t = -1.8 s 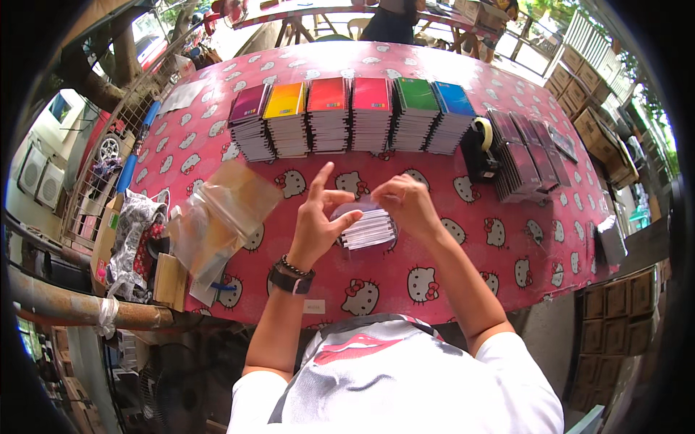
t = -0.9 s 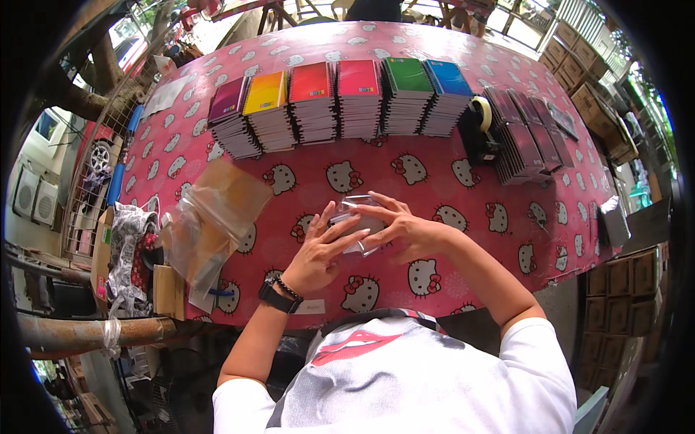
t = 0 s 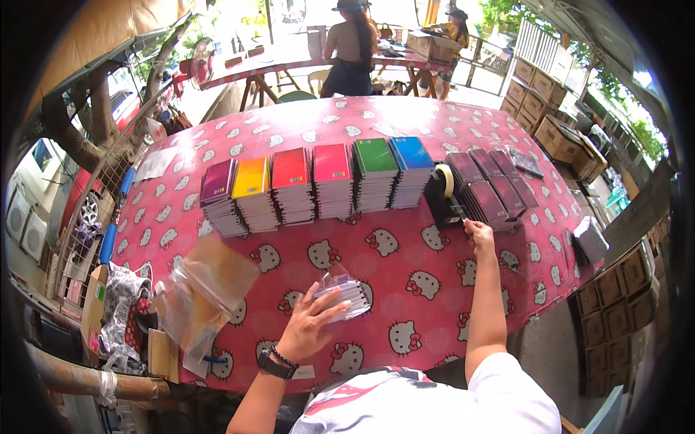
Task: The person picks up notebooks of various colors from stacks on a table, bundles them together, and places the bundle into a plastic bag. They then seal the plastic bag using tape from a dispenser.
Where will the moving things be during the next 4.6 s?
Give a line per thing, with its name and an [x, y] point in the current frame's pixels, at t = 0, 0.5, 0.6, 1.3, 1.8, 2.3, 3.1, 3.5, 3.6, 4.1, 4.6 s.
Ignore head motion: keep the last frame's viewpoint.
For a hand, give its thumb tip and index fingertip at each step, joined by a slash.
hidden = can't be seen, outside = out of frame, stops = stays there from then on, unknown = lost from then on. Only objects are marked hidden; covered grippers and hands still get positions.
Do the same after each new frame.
left hand: [326, 331]/[349, 306] [329, 336]/[352, 304] [328, 338]/[350, 304] [344, 315]/[344, 302] [324, 279]/[323, 272] [329, 292]/[317, 262] [334, 305]/[334, 290] [340, 313]/[330, 289] [353, 330]/[344, 303] [364, 336]/[346, 305] [362, 332]/[350, 301]
right hand: [464, 217]/[465, 223] [344, 276]/[352, 280] [337, 289]/[347, 287] [358, 312]/[353, 307] [345, 260]/[339, 251] [343, 292]/[334, 283] [344, 305]/[346, 295] [342, 291]/[341, 284] [342, 293]/[340, 286] [454, 198]/[459, 206] [445, 228]/[444, 231]

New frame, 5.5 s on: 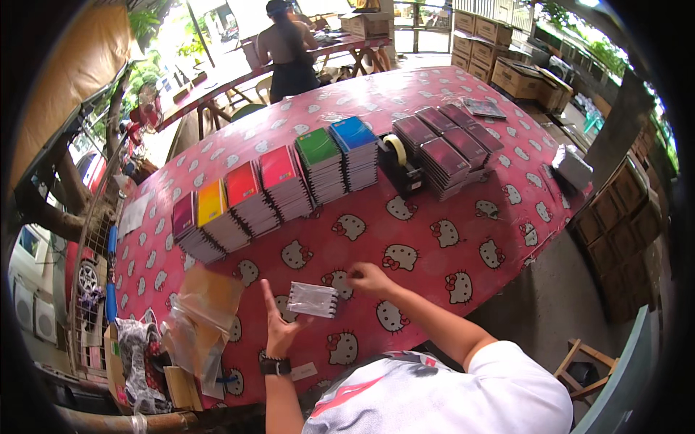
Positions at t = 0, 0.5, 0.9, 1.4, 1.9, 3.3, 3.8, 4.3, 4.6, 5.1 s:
plastic-wrapped notebook bundle: [313, 301] [405, 248] [466, 90] [455, 108] stops
clear plastic wrapper: hidden hidden hidden hidden hidden [175, 349] [245, 225] [297, 301] [310, 303] [274, 322]
left hand: [313, 318]/[278, 281] [395, 263]/[383, 253] [449, 333]/[481, 306] [476, 339]/[496, 311] [275, 379]/[268, 372] [215, 362]/[192, 367] [212, 346]/[189, 339] [291, 314]/[287, 308] [289, 312]/[270, 300] [329, 312]/[312, 293]
right hand: [343, 285]/[347, 280] [412, 273]/[425, 231] [462, 106]/[473, 90] [406, 167]/[404, 155] [246, 333]/[243, 332] [208, 346]/[212, 346] [326, 210]/[320, 210] [333, 308]/[327, 286] [357, 310]/[344, 282] [268, 271]/[255, 260]

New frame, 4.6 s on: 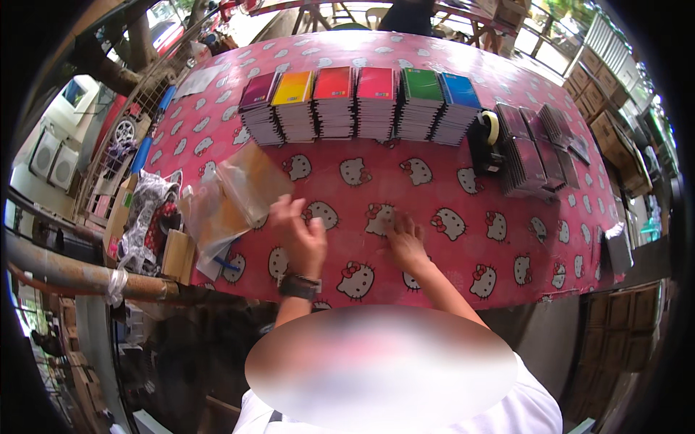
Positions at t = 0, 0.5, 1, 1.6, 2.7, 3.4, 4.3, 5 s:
clear plastic wrapper: [350, 222] [326, 233] [327, 223] [349, 221] stops
purple spiral notebook: [257, 90] [257, 90] [252, 96] [258, 100] [358, 225] [350, 224] hidden hidden
yellow spiral notebook: [293, 88] [293, 88] [293, 88] [293, 88] [305, 96] [282, 87] [351, 228] [352, 226]
left hand: [320, 223]/[307, 203] [356, 241]/[348, 215] [357, 241]/[350, 216] [361, 246]/[362, 235] [355, 228]/[354, 216] [345, 225]/[346, 219] [344, 221]/[342, 220] [337, 211]/[342, 214]
right hand: [381, 252]/[382, 220] [317, 176]/[309, 159] [266, 111]/[261, 99] [263, 92]/[282, 80] [307, 86]/[318, 79] [292, 86]/[285, 73] [338, 85]/[348, 70] [339, 77]/[337, 69]

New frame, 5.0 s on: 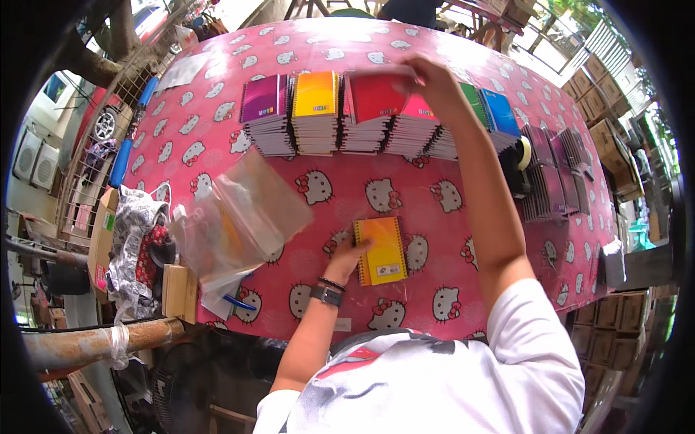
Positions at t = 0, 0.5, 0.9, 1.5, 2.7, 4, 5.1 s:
red spiral notebook: [378, 92] [383, 247] [381, 247] [383, 246] hidden hidden hidden
pink spiral notebook: [418, 106] [418, 106] [414, 94] [414, 94] [395, 246] [388, 254] [407, 249]
green spiral notebook: [472, 104] [472, 104] [472, 104] [472, 104] [472, 104] [472, 104] [381, 250]
left hand: [367, 235]/[368, 234] [374, 243]/[370, 233] [369, 239]/[367, 233] [369, 237]/[369, 234] [385, 252]/[378, 222] [386, 248]/[382, 246] [375, 249]/[377, 243]
right hand: [393, 88]/[392, 78] [413, 231]/[408, 229] [413, 117]/[421, 109] [417, 99]/[424, 98] [409, 240]/[420, 206] [468, 146]/[468, 132] [443, 222]/[445, 217]

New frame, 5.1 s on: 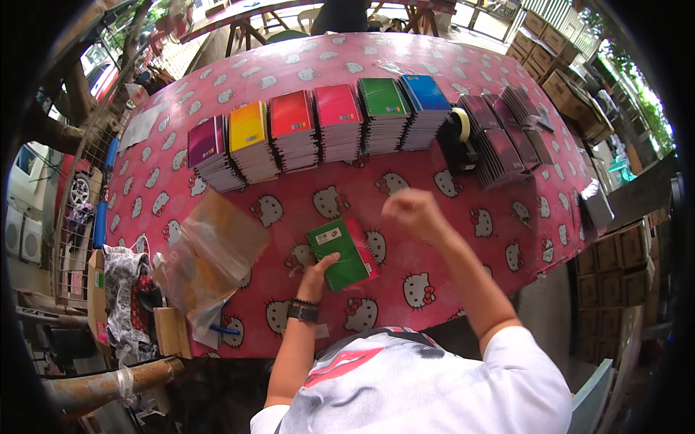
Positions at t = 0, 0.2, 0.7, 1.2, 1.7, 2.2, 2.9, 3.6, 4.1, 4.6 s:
clear plastic wrapper: [350, 258] [350, 258] [350, 258] [350, 258] [350, 258] [350, 258] [373, 226] [351, 230] [344, 243] [345, 246]
blue spiral notebook: [426, 93] [426, 93] [412, 204] [365, 255] [351, 255] [345, 265] [355, 232] [349, 231] [339, 238] [339, 243]
left hand: [334, 255]/[337, 249] [334, 255]/[338, 250] [333, 255]/[339, 252] [330, 244]/[336, 240] [350, 265]/[327, 222] [349, 263]/[325, 237] [353, 225]/[337, 234] [358, 237]/[328, 220] [324, 234]/[323, 228] [320, 241]/[313, 235]
right hand: [389, 213]/[389, 208] [433, 116]/[433, 107] [421, 159]/[410, 149] [350, 228]/[342, 204] [362, 256]/[358, 208] [349, 269]/[347, 225] [402, 219]/[408, 210] [362, 272]/[358, 267] [350, 235]/[351, 205] [351, 245]/[345, 218]

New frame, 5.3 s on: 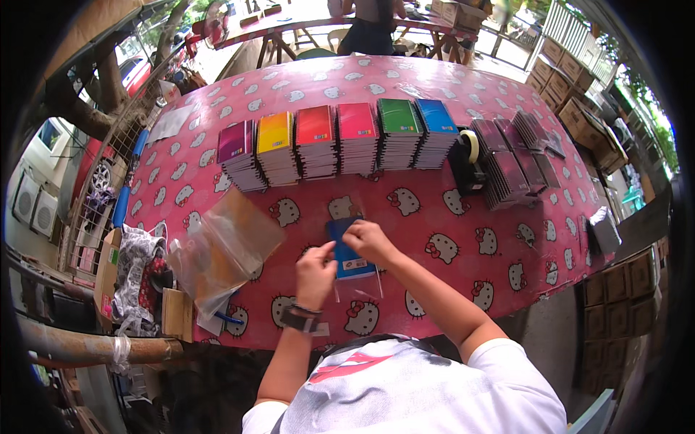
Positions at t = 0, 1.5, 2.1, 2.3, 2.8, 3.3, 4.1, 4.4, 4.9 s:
clear plastic wrapper: [353, 252] [357, 253] [348, 249] [346, 251] [345, 252] [352, 251] [361, 242] [361, 236] [351, 242]
blue spiral notebook: [351, 248] [355, 250] [346, 245] [346, 249] [345, 249] [350, 248] [365, 261] [362, 257] [354, 260]
left hand: [333, 263]/[330, 246] [344, 261]/[338, 231] [355, 266]/[349, 232] [352, 266]/[346, 231] [353, 265]/[348, 230] [357, 264]/[345, 220] [347, 272]/[338, 237] [363, 272]/[342, 233] [340, 291]/[342, 256]
right hand: [344, 243]/[347, 239] [358, 281]/[352, 230] [351, 279]/[345, 217] [418, 203]/[421, 185] [480, 165]/[483, 170] [369, 219]/[375, 226] [376, 270]/[370, 220] [368, 273]/[379, 212] [388, 282]/[362, 265]

